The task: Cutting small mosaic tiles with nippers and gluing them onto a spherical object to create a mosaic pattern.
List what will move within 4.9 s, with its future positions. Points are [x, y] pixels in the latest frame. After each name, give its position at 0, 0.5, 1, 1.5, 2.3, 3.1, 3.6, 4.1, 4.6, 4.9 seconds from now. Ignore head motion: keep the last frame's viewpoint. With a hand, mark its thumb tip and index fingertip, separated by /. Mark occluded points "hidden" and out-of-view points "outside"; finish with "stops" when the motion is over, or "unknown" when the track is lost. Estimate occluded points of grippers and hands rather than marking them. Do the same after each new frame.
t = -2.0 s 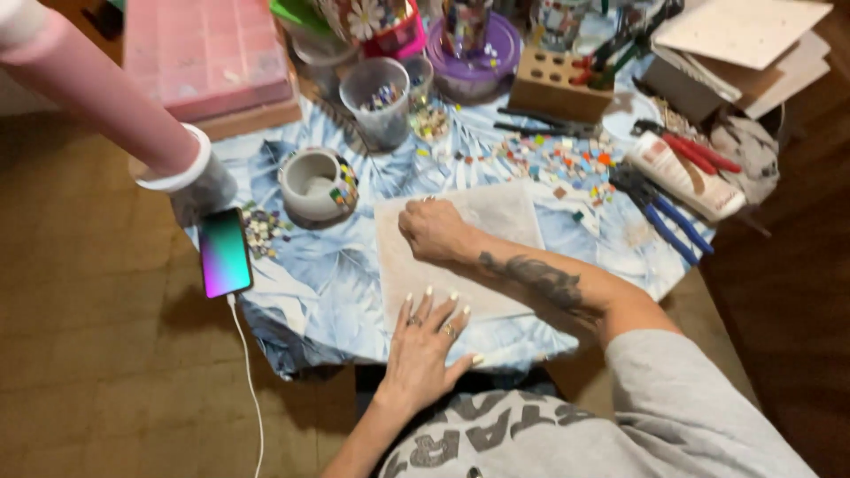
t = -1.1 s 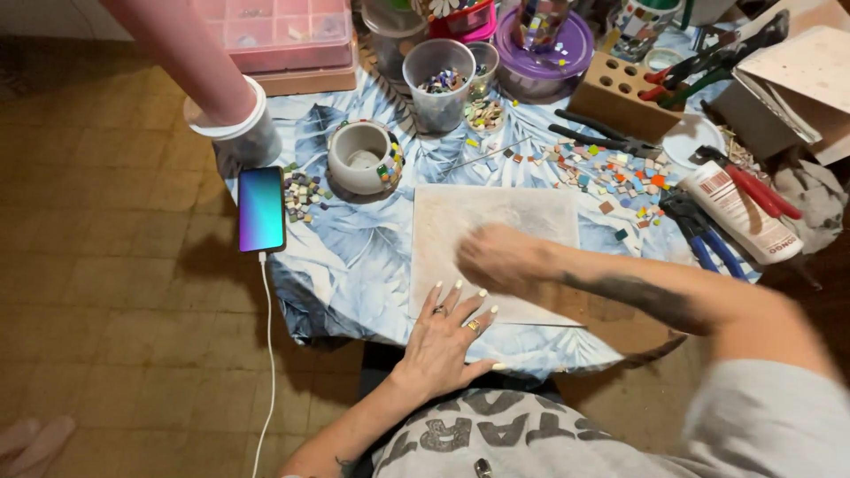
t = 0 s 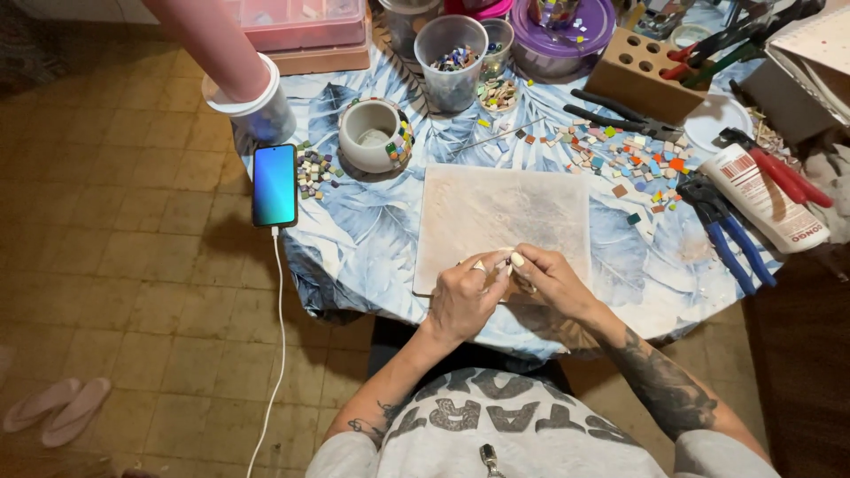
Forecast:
small purple mosaic tile: [509, 262] hidden hidden hidden hidden [510, 221] [507, 224] [508, 232] [510, 240] [511, 245]
left hand: [504, 270]/[508, 253] [509, 325]/[498, 281] [503, 330]/[493, 286] [501, 335]/[494, 283] [497, 336]/[495, 282] [508, 242]/[510, 216] [506, 234]/[511, 215] [489, 305]/[487, 279] [490, 298]/[485, 278] [503, 259]/[514, 232]
right hand: [513, 257]/[519, 279] [536, 278]/[544, 279] [470, 235]/[477, 241] [469, 233]/[484, 241] [458, 206]/[470, 220] [519, 217]/[521, 244] [511, 226]/[503, 248] [496, 252]/[500, 249] [573, 271]/[578, 270] [517, 246]/[522, 262]

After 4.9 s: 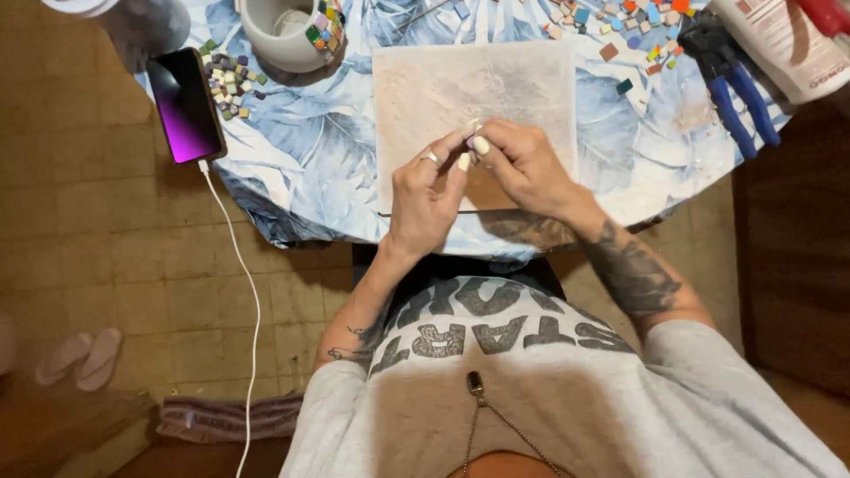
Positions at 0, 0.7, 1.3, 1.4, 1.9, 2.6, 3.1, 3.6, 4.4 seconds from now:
small purple mosaic tile: [470, 142] [472, 154] [476, 160] [475, 161] [474, 163] [477, 160] [478, 165] hidden hidden
left hand: [462, 162]/[471, 125] [466, 169]/[469, 149] [472, 174]/[474, 151] [474, 172]/[475, 150] [474, 177]/[472, 155] [473, 174]/[478, 151] [473, 177]/[473, 152] [468, 206]/[467, 175] [475, 210]/[472, 175]
right hand: [478, 142]/[486, 161] [475, 139]/[478, 172] [488, 144]/[487, 178] [493, 145]/[489, 184] [480, 156]/[483, 182] [479, 149]/[486, 173] [483, 151]/[490, 177] [480, 154]/[488, 162] [530, 183]/[532, 176]

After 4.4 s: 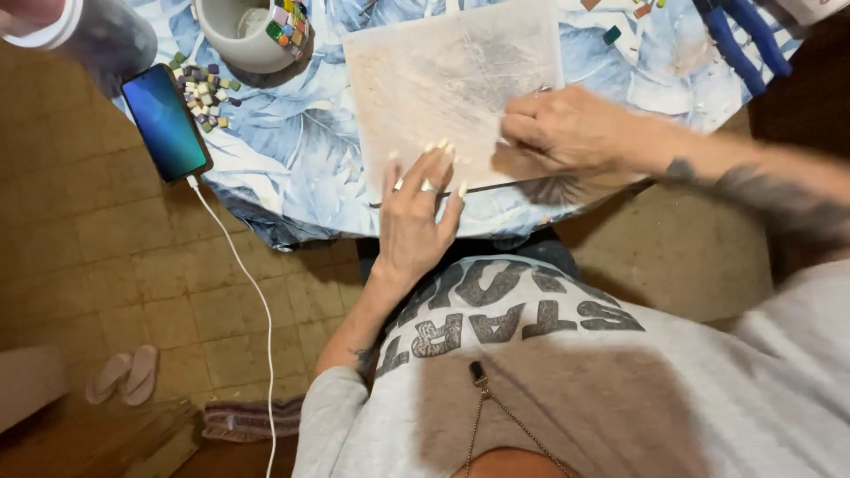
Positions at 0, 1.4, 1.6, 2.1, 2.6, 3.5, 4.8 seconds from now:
small purple mosaic tile: hidden hidden hidden hidden [472, 154] [464, 172] hidden
left hand: [463, 188]/[454, 151] [465, 220]/[459, 182] [464, 223]/[458, 182] [465, 190]/[463, 149] [455, 174]/[467, 142] [455, 183]/[461, 157] [458, 230]/[447, 191]
right hand: [519, 151]/[521, 143] [460, 133]/[475, 140] [381, 84]/[403, 95] [512, 157]/[514, 156] [477, 169]/[472, 177] [467, 164]/[471, 190] [389, 106]/[402, 117]

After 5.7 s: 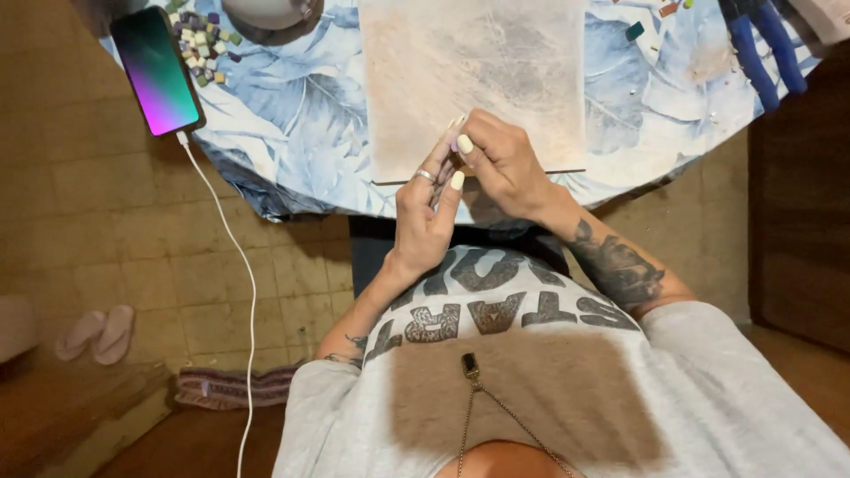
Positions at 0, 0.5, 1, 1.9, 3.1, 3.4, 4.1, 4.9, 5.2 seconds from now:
small purple mosaic tile: [454, 145] [452, 145] [538, 154] hidden [523, 128] [523, 132] [524, 136] stops
white Congo glue bottle: [823, 19] [823, 19] [823, 19] outside [797, 38] [794, 50] [825, 63] [826, 81] [812, 76]
left hand: [458, 176]/[451, 125] [456, 177]/[450, 126] [541, 155]/[534, 153] [540, 160]/[546, 155] [514, 134]/[515, 129] [513, 138]/[515, 129] [509, 140]/[516, 133] [505, 142]/[516, 139] [503, 143]/[511, 140]
right hand: [460, 141]/[467, 161] [459, 145]/[467, 160] [547, 152]/[562, 149] outside [671, 103]/[785, 37] [682, 110]/[798, 43] [711, 123]/outside [712, 132]/outside [705, 138]/outside

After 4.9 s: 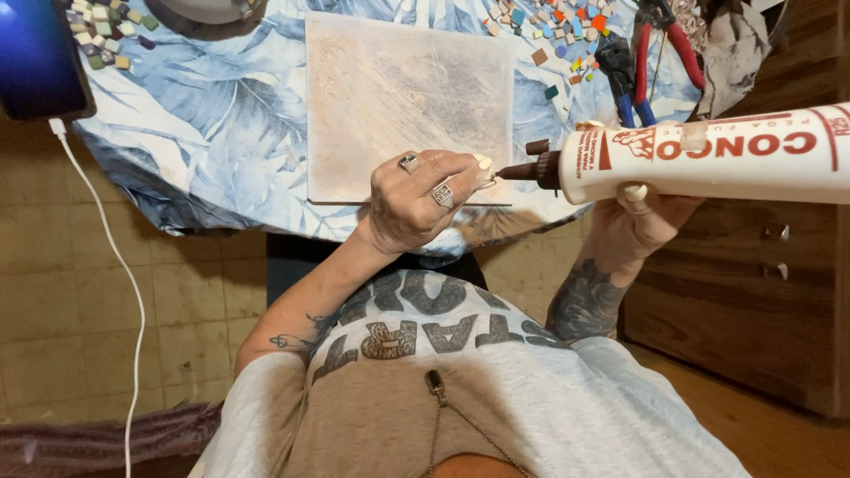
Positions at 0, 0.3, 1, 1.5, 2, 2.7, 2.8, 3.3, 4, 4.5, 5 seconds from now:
small purple mosaic tile: [490, 174] [485, 175] [472, 177] [474, 179] [474, 180] [477, 184] [478, 184] [478, 185] [476, 191] hidden hidden
white Congo glue bottle: [707, 155] [705, 151] [694, 139] [691, 146] [684, 158] [684, 163] [683, 164] [693, 166] [672, 181] [793, 113] [711, 69]
left hand: [472, 175]/[481, 173] [469, 176]/[476, 173] [461, 177]/[465, 176] [457, 178]/[464, 176] [456, 180]/[467, 178] [454, 183]/[467, 179] [456, 183]/[468, 179] [455, 187]/[467, 183] [467, 211]/[466, 187] [485, 201]/[490, 196] [488, 155]/[491, 157]
right hand: [629, 184]/[722, 153] [626, 189]/[723, 140] [623, 177]/[718, 133] [623, 179]/[714, 144] [620, 172]/[714, 135] [628, 175]/[690, 147] [628, 174]/[694, 148] [642, 186]/[661, 146] [621, 190]/[673, 170] [752, 109]/[843, 74] [682, 87]/[727, 56]

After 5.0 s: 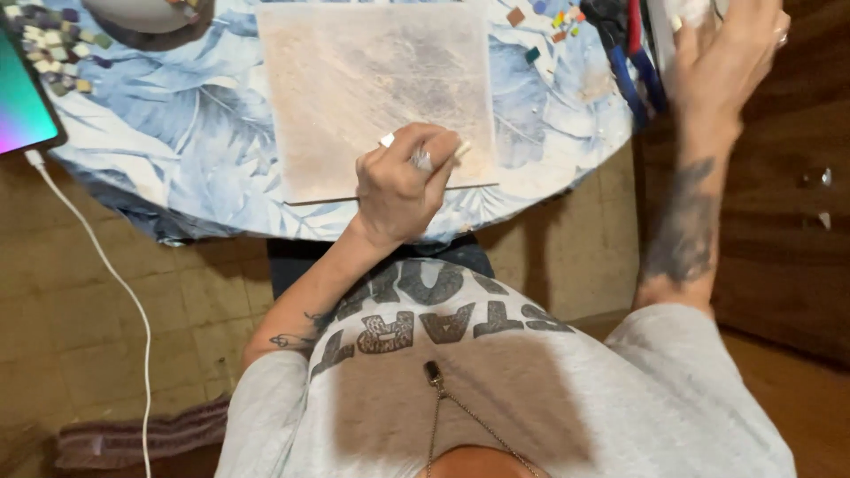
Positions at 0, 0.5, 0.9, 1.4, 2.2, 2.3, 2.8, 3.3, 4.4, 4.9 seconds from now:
small purple mosaic tile: hidden hidden hidden hidden [422, 152] [424, 154] [419, 157] [419, 149] [468, 138] [473, 98]
white Congo glue bottle: [693, 16] [656, 45] stops
round grey pot with mosaic tiles: [143, 12] [143, 12] [143, 12] [143, 12] [143, 12] [143, 12] [143, 12] [143, 12] outside outside
left hand: [449, 143]/[450, 145] [388, 120]/[386, 118] [392, 145]/[393, 140] [433, 162]/[414, 148] [408, 151]/[416, 188] [410, 149]/[417, 189] [412, 150]/[418, 189] [412, 143]/[420, 182] [131, 12]/outside outside
right hand: [676, 37]/outside [476, 151]/[474, 132] [462, 149]/[462, 135] [449, 152]/[452, 142] [453, 147]/[452, 137] [443, 155]/[443, 152] [427, 160]/[432, 156] [427, 151]/[434, 150] [472, 137]/[475, 132] [478, 97]/[480, 87]

